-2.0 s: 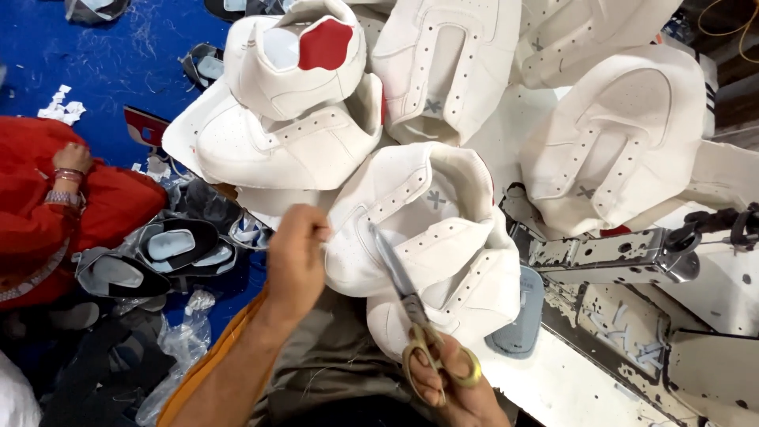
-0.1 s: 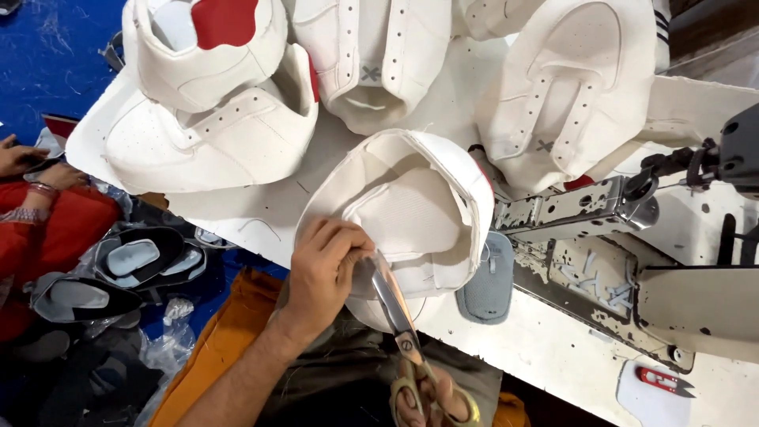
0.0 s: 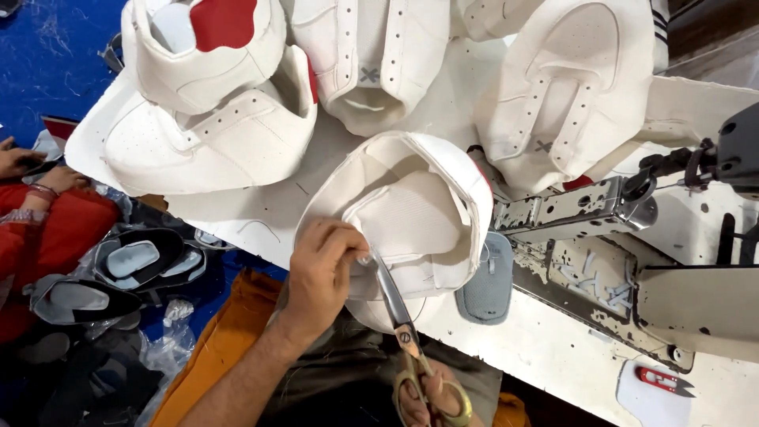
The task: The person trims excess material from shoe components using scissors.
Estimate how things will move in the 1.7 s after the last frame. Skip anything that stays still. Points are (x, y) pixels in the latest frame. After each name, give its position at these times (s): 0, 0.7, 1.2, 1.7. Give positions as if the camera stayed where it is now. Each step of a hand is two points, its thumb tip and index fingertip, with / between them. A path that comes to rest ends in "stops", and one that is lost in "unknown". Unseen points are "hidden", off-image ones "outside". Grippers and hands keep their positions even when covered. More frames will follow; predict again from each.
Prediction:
brass-handled scissors: (404, 337) (400, 324) (393, 306) (404, 333)
left hand: (360, 248)/(361, 247) (345, 233)/(342, 235) (343, 229)/(339, 231) (315, 237)/(283, 193)
right hand: (440, 375)/(404, 380) (435, 359)/(399, 362) (432, 338)/(394, 354) (434, 378)/(394, 361)

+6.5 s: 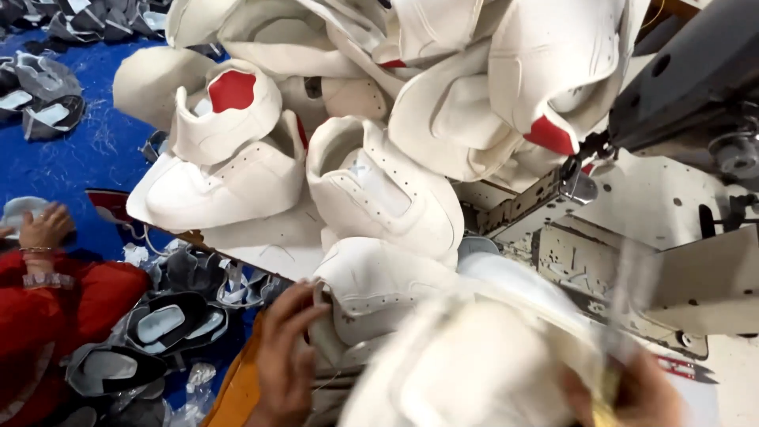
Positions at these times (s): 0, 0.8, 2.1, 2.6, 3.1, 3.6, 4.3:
brass-handled scissors: hidden (456, 341) (453, 316) (416, 327) (427, 242) (428, 255) (403, 265)
white shoe upper: hidden (370, 271) (344, 278) (246, 228) (319, 212) (327, 238) (244, 296)
left hand: (328, 347)/(332, 310) (325, 300)/(285, 250) (294, 316)/(272, 288) (220, 286)/(196, 238) (357, 359)/(336, 307) (262, 293)/(272, 265) (168, 323)/(182, 295)

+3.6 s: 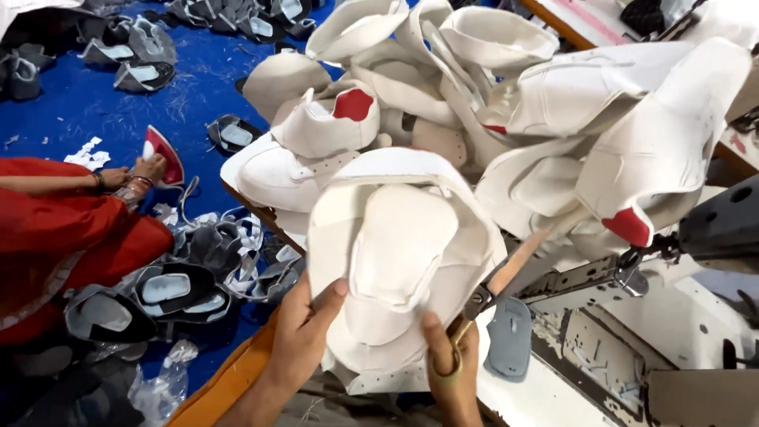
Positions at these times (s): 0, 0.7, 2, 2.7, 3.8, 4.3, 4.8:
brass-handled scissors: (479, 300) (455, 301) (467, 282) (433, 309) (493, 302) (463, 284) (489, 284)
white shoe upper: (397, 255) (323, 279) (323, 293) (311, 274) (397, 238) (219, 199) (27, 357)
left hand: (338, 283)/(346, 262) (247, 284)/(259, 264) (239, 294)/(247, 271) (228, 282)/(239, 254) (362, 320)/(351, 270) (219, 276)/(185, 231) outside
right hand: (432, 324)/(436, 306) (436, 328)/(466, 330) (463, 284)/(486, 288) (424, 330)/(447, 333) (435, 317)/(439, 300) (428, 293)/(452, 297) (453, 305)/(462, 316)

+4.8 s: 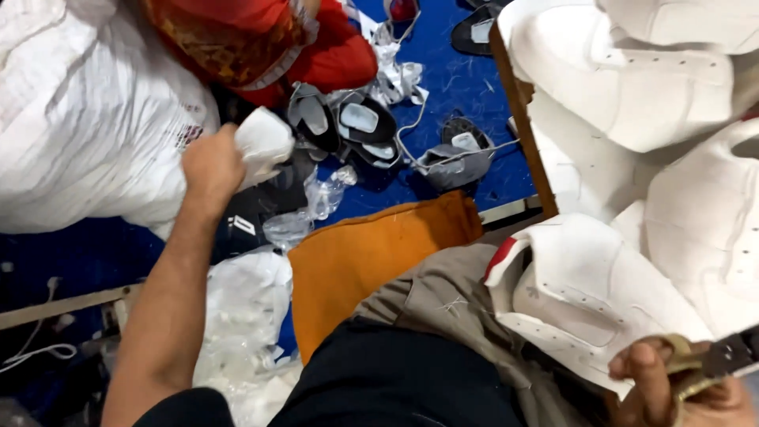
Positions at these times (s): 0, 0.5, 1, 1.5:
brass-handled scissors: (726, 356) outside outside (571, 411)
white shoe upper: (261, 145) (442, 258) stops
white shoe upper: (581, 297) (581, 297) (522, 248) (452, 213)
left hand: (235, 153)/(230, 143) (503, 329)/(527, 255) (457, 204)/(493, 158) (402, 162)/(427, 130)
right hand: (646, 341)/(647, 360) outside outside outside/(538, 425)

